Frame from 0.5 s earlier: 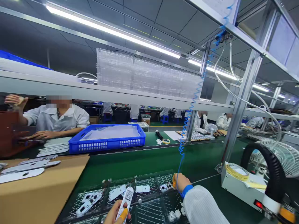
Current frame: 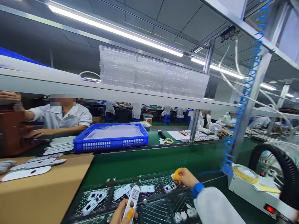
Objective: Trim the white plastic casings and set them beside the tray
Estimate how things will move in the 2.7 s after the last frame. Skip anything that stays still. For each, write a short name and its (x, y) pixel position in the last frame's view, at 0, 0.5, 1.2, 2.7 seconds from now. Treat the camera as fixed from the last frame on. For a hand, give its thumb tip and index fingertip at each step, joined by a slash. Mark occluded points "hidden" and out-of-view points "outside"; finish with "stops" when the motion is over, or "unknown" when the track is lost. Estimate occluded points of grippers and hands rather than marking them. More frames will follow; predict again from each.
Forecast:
white oblong plastic casing: hidden (131, 207) (134, 208) (125, 207)
small white plastic button: (173, 176) (142, 199) (138, 208) hidden
right hand: (171, 176)/(173, 179) (145, 201)/(144, 198) (141, 209)/(141, 207) (154, 200)/(149, 192)

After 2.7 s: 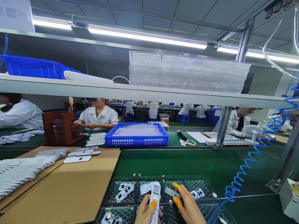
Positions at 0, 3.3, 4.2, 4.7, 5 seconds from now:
white circuit board with wires: (172, 193) (169, 190) (160, 199) stops
left hand: (156, 197)/(156, 200) (160, 208)/(156, 201) (160, 209)/(159, 204) (161, 201)/(159, 204) (160, 200)/(159, 203)
right hand: (180, 201)/(174, 192) (172, 186)/(172, 181) (165, 192)/(167, 191) (166, 192)/(168, 190) (168, 188)/(171, 184)

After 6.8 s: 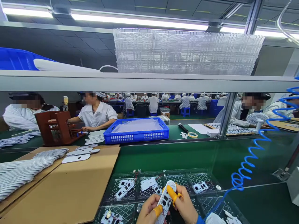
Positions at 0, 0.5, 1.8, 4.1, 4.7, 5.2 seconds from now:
white oblong plastic casing: (165, 202) (166, 202) (160, 177) (216, 168) stops
white circuit board with wires: (166, 200) (167, 199) (160, 172) (216, 168) stops
small white plastic button: hidden hidden hidden hidden (222, 206) (175, 186)
left hand: (165, 204)/(163, 206) (166, 204)/(166, 206) (157, 197)/(160, 197) unknown
right hand: (169, 190)/(168, 193) (171, 185)/(171, 197) (164, 189)/(164, 194) (218, 197)/(217, 197) (221, 202)/(220, 199) (175, 185)/(171, 182)

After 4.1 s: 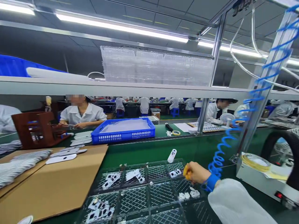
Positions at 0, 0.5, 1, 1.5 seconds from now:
white oblong plastic casing: hidden hidden (133, 192) (140, 189)
small white plastic button: hidden (189, 185) (153, 172) (142, 190)
right hand: (184, 177)/(184, 177) (188, 182)/(188, 180) (152, 171)/(151, 170) (143, 189)/(145, 188)

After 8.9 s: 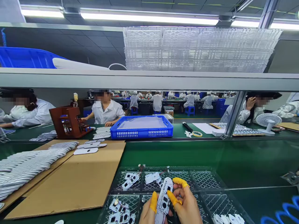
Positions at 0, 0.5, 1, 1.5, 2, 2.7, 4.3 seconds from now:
white oblong plastic casing: (164, 200) (164, 201) (164, 201) (168, 201) (165, 198) (177, 173) (208, 170)
white circuit board with wires: (164, 200) (165, 197) (166, 197) (169, 197) (166, 194) (176, 169) (208, 170)
right hand: (172, 195)/(174, 183) (171, 192)/(172, 186) (173, 195)/(174, 184) (173, 191)/(170, 188) (169, 191)/(165, 190) (177, 185)/(177, 182) (232, 213)/(224, 210)

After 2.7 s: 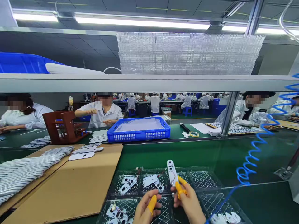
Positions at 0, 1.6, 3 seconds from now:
white oblong plastic casing: (173, 175) (202, 171) (202, 171)
white oblong plastic casing: hidden (112, 198) (161, 202)
white circuit board with wires: (172, 171) (202, 171) (202, 171)
small white plastic button: hidden (221, 216) (163, 202)
left hand: (154, 199)/(157, 193) (109, 209)/(111, 203) (165, 211)/(164, 200)
right hand: (174, 187)/(175, 183) (229, 212)/(221, 209) (167, 208)/(166, 199)

